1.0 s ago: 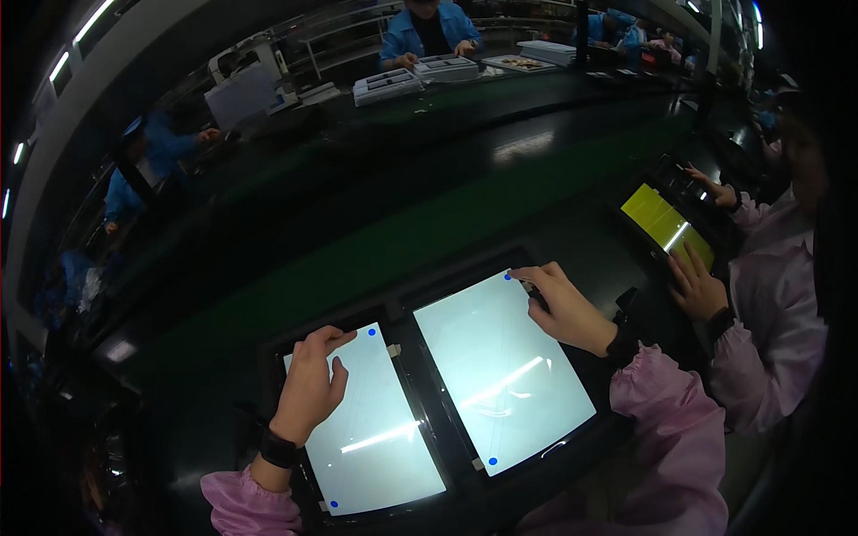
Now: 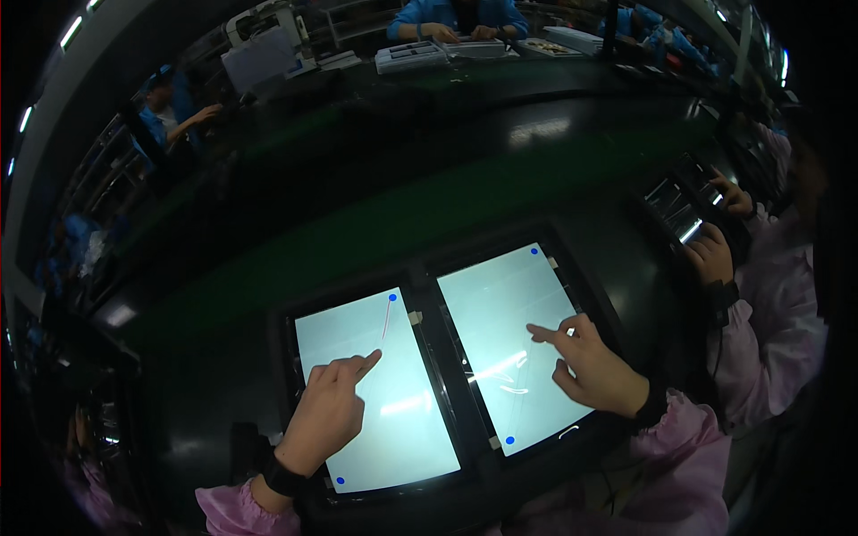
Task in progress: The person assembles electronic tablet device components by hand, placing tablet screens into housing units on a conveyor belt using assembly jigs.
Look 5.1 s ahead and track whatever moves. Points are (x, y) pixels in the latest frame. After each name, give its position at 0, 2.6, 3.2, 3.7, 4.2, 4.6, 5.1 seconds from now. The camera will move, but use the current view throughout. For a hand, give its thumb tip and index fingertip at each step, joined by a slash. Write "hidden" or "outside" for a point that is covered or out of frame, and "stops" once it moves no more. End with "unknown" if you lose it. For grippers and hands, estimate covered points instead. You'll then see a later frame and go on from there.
left hand: (345, 396)/(360, 370) (315, 490)/(282, 468) (322, 491)/(310, 464) (328, 484)/(318, 456) (321, 487)/(327, 467) (321, 354)/(329, 327) (362, 297)/(363, 285)
right hand: (560, 368)/(535, 330) (546, 450)/(511, 443) (575, 412)/(551, 404) (575, 410)/(552, 399) (576, 412)/(550, 403) (551, 269)/(530, 253) (536, 235)/(531, 228)

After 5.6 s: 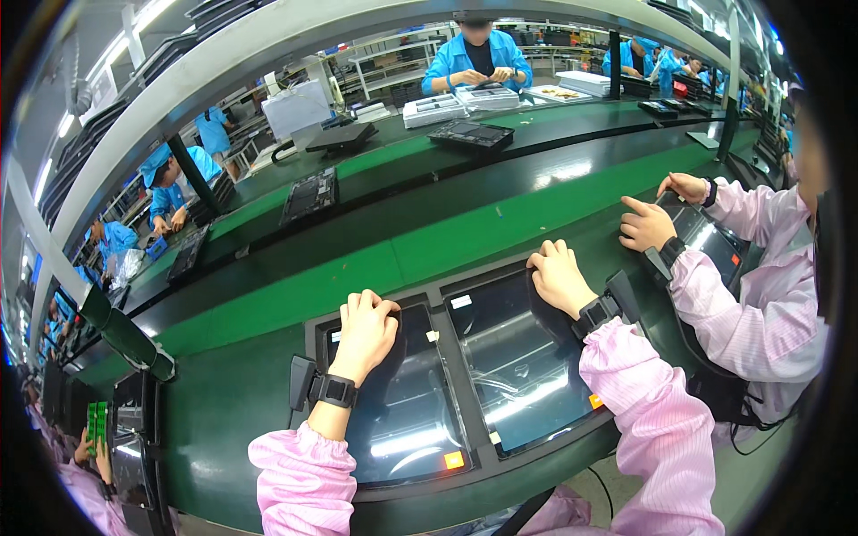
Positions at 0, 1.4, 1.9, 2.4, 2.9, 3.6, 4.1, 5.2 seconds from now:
left hand: (387, 319)/(395, 310) (398, 316)/(406, 308) (373, 319)/(388, 313) (392, 321)/(401, 309) (392, 322)/(402, 309) (417, 333)/(424, 318) (424, 333)/(427, 320) (386, 513)/(382, 497)
right hand: (535, 272)/(532, 268) (532, 276)/(521, 272) (550, 263)/(537, 262) (534, 276)/(522, 269) (538, 275)/(523, 269) (539, 274)/(541, 276) (538, 274)/(540, 275) (588, 445)/(590, 436)

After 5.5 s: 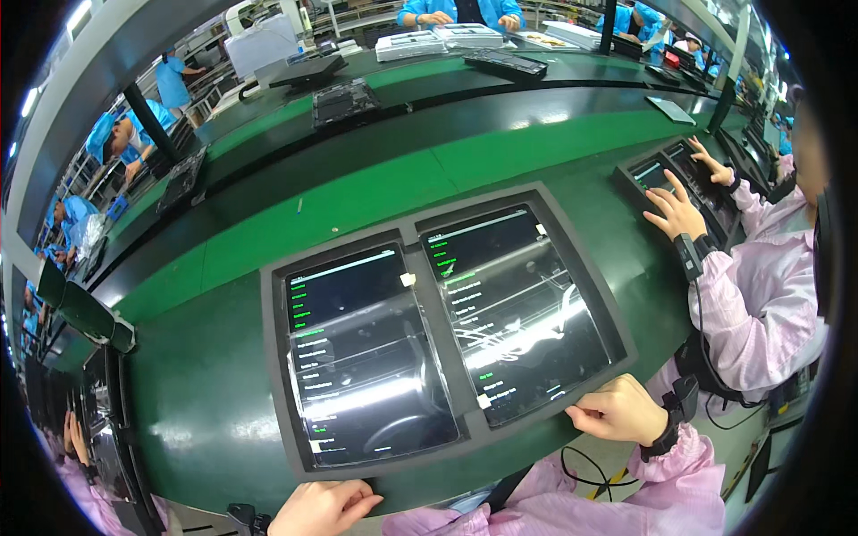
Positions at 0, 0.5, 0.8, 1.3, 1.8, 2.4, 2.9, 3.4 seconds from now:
black foam tray holding two tablets: (437, 332) (376, 229) (348, 164) stops
black foam tray holding two tablets: (681, 194) (681, 194) (681, 194) (681, 194) (681, 194) (542, 273) (441, 338) (443, 347)
left hand: (380, 501)/(370, 495) (338, 362)/(322, 380) (339, 288)/(325, 259) (371, 306)/(371, 275) (522, 362)/(549, 314) (443, 371)/(439, 359) (373, 478)/(360, 453) (383, 482)/(383, 457)
right hand: (574, 416)/(588, 416) (506, 293)/(522, 298) (459, 233)/(467, 200) (422, 286)/(415, 263) (525, 404)/(520, 388) (605, 367)/(606, 361) (550, 393)/(551, 370) (560, 402)/(551, 380)

